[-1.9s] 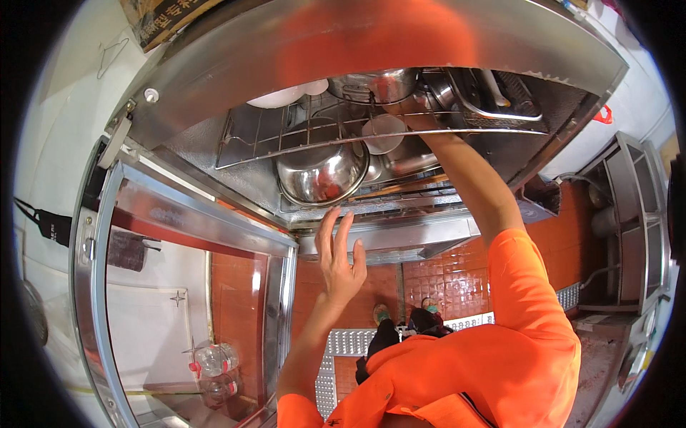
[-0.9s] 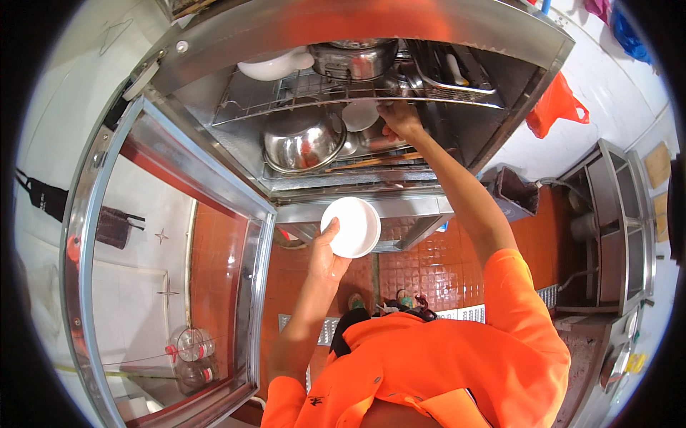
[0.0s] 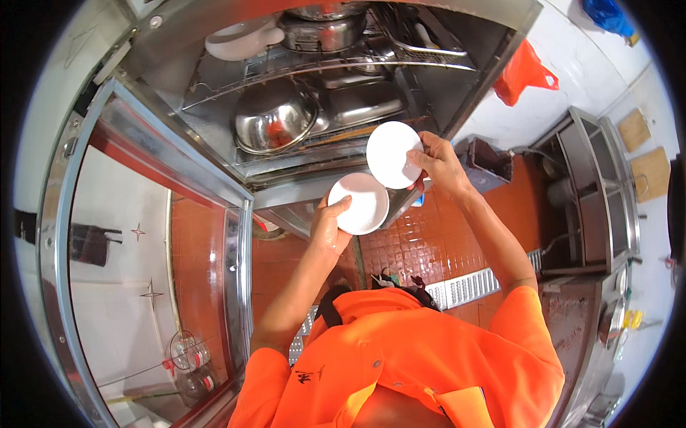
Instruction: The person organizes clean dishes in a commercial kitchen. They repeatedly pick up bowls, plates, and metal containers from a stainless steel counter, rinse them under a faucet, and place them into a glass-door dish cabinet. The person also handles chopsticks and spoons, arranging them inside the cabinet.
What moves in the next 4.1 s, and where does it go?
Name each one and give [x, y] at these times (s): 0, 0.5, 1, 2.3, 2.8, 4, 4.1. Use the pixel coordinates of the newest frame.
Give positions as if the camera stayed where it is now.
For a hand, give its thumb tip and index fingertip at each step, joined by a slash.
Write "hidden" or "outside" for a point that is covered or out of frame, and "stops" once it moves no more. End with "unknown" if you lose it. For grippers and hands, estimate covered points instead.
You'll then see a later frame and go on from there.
small white dish: [358, 203] [374, 222] [394, 265] [582, 257] [605, 223] [620, 208] [620, 208]
small white dish: [394, 154] [433, 202] [427, 252] [602, 273] [614, 232] [625, 206] [625, 206]
metal faucet lever: hidden hidden hidden hidden [643, 193] [631, 182] [631, 181]
left hand: [350, 198]/[347, 183] [369, 220]/[366, 194] [394, 256]/[394, 233] [588, 256]/[585, 252] [610, 223]/[608, 223] [625, 184]/[624, 184] [624, 183]/[623, 183]
right hand: [408, 152]/[407, 149] [441, 213]/[440, 197] [439, 250]/[437, 235] [600, 279]/[598, 276] [613, 237]/[611, 236] [625, 211]/[624, 213] [625, 211]/[624, 213]

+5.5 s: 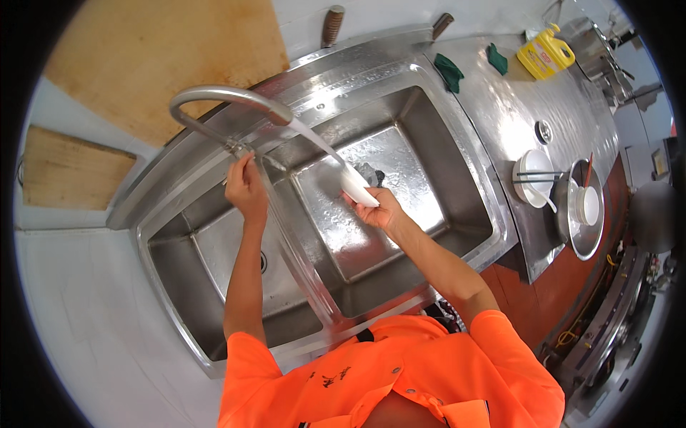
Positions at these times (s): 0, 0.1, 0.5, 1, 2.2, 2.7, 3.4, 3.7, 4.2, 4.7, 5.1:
small white dish: [356, 190] [359, 195] [349, 232] [364, 227] [351, 220] [354, 219] [536, 329] [546, 347] [549, 373] [530, 412] outside
small white dish: [360, 184] [364, 189] [359, 225] [375, 218] [440, 204] [469, 228] [550, 347] [553, 365] [550, 387] [527, 426] outside
left hand: [250, 160]/[250, 155] [242, 177]/[242, 173] [214, 168]/[213, 160] [311, 195]/[322, 189] [343, 217]/[359, 196] [346, 219]/[355, 191] [540, 332]/[541, 321] [548, 351]/[546, 346] [551, 375]/[545, 375] [531, 414]/[526, 415] outside
right hand: [362, 188]/[351, 186] [364, 194]/[348, 191] [359, 227]/[343, 226] [376, 217]/[374, 206] [438, 197]/[440, 197] [467, 223]/[462, 216] [540, 343]/[546, 334] [544, 359]/[546, 353] [539, 387]/[540, 379] [519, 423]/[526, 416] outside

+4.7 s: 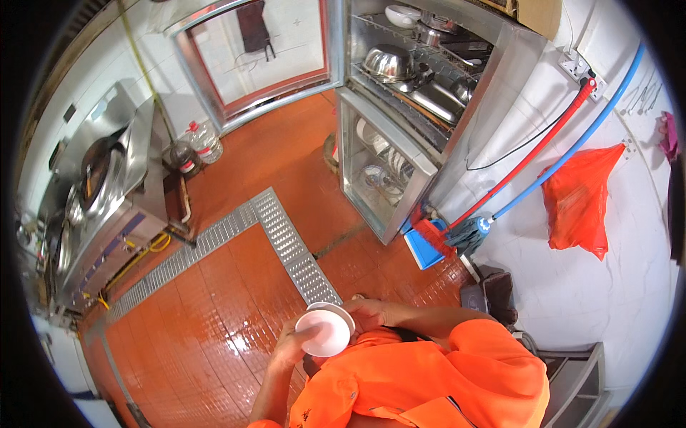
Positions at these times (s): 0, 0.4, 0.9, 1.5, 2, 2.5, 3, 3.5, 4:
small white dish: [323, 333] [330, 242] [307, 159] [332, 138] [337, 140] [325, 143] [320, 146] [320, 138] [333, 122]
small white dish: [334, 311] [353, 237] [337, 183] [439, 92] [460, 105] [471, 117] [453, 108] [448, 106] [426, 76]
left hand: [319, 328]/[322, 316] [331, 237]/[343, 230] [308, 156]/[330, 156] [331, 133]/[340, 140] [336, 136]/[345, 143] [324, 140]/[333, 144] [318, 144]/[326, 146] [318, 135]/[327, 139] [330, 120]/[339, 120]
right hand: [345, 308]/[331, 326] [352, 244]/[336, 249] [348, 189]/[336, 189] [448, 91]/[448, 91] [470, 106]/[475, 106] [480, 116]/[482, 116] [459, 100]/[471, 102] [453, 100]/[471, 109] [342, 124]/[356, 124]

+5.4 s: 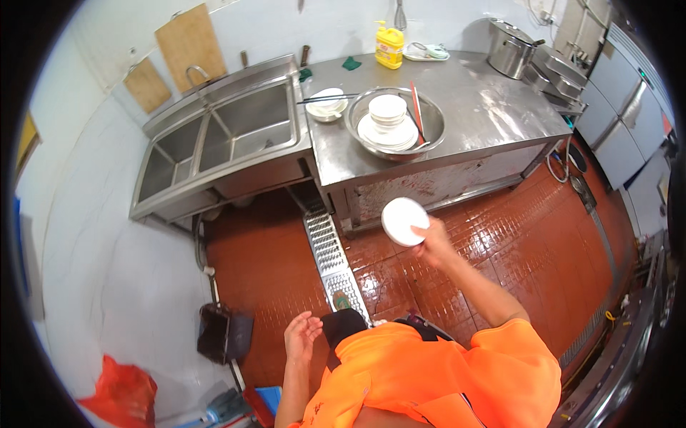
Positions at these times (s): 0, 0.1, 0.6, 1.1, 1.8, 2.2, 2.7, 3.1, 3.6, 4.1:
small white dish: [405, 221] [437, 187] [466, 136] [445, 126] [441, 106] stops
stack of white bowls: [387, 111] [387, 111] [387, 111] [387, 111] [387, 111] [384, 113] [382, 120] [376, 117] [359, 110] [380, 121]
large white plate: [387, 135] [387, 135] [387, 135] [387, 135] [387, 135] [387, 135] [387, 135] [399, 130] [393, 102] [434, 61]
left hand: [304, 319]/[308, 313] [300, 286]/[306, 281] [315, 174]/[320, 172] [358, 123]/[358, 121] [326, 113]/[325, 106] [363, 115]/[357, 119] [375, 127]/[373, 125] [368, 124]/[367, 124] [351, 121]/[351, 119] [372, 132]/[371, 128]
right hand: [412, 225]/[410, 220] [440, 193]/[438, 189] [467, 142]/[466, 143] [449, 128]/[452, 132] [427, 106]/[423, 110] [398, 108]/[400, 114] [408, 122]/[413, 122] [405, 137]/[411, 135] [408, 114]/[413, 115] [463, 83]/[465, 83]

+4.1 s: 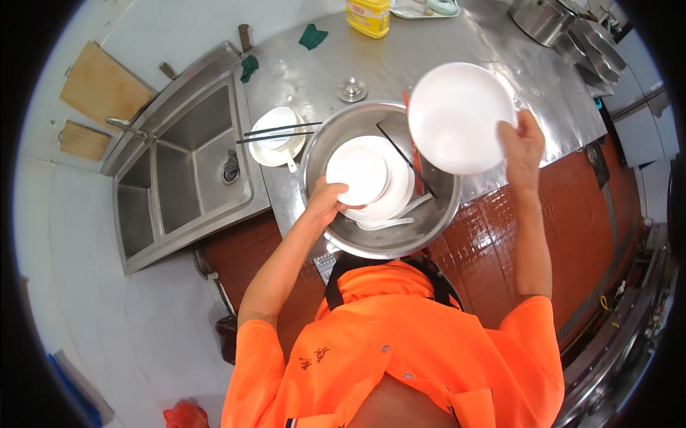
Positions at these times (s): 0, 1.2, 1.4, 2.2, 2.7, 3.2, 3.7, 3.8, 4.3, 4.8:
large white plate: [462, 118] [484, 141] [493, 152] [488, 160] [490, 164] [491, 167] [369, 131] [331, 140] [259, 343] outside
pair of dark chopsticks: [278, 133] [286, 133] [288, 130] [302, 143] [281, 140] [277, 126] [194, 241] [208, 281] outside outside
white rice bowl: [275, 129] [275, 129] [275, 129] [275, 129] [278, 127] [266, 122] [206, 207] [202, 249] outside outside
left hand: [347, 188]/[348, 167] [267, 135]/[277, 120] [272, 136]/[278, 128] [293, 164]/[287, 169] [269, 154]/[266, 144] [270, 144]/[265, 142] [200, 227]/[204, 234] [200, 268]/[207, 275] outside outside
right hand: [503, 126]/[506, 125] [526, 158]/[527, 154] [533, 171]/[532, 166] [522, 177]/[523, 176] [521, 182]/[522, 180] [525, 185]/[525, 182] [418, 121]/[410, 114] [387, 116]/[367, 126] [268, 308]/[268, 317] [276, 416]/[275, 415]

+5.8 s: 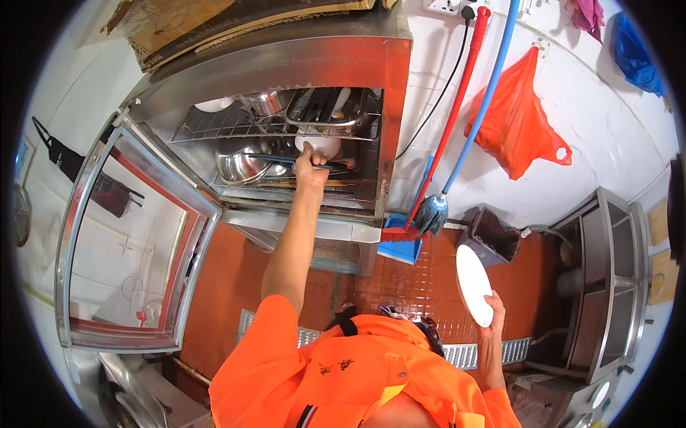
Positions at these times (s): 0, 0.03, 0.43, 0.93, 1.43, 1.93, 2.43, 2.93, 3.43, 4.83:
large white plate: [474, 286] [472, 285] [470, 285] [471, 285] [460, 281] [410, 271] [418, 279] [437, 275] [448, 284] [420, 343]
pair of dark chopsticks: [295, 162] [293, 160] [303, 168] [296, 168] [288, 167] [325, 239] [286, 155] [269, 164] hidden hidden
left hand: [305, 139]/[308, 147] [305, 139]/[308, 146] [310, 133]/[305, 150] [309, 146]/[297, 153] [292, 151]/[292, 150] [339, 244]/[348, 240] [273, 184]/[280, 174] [295, 117]/[304, 115] [340, 54]/[343, 53] [411, 335]/[422, 313]
right hand: [487, 296]/[484, 290] [486, 296]/[483, 290] [483, 297]/[480, 290] [485, 297]/[482, 288] [480, 287]/[479, 282] [442, 265]/[444, 263] [445, 273]/[446, 271] [462, 276]/[463, 274] [470, 291]/[470, 287] [443, 360]/[446, 358]

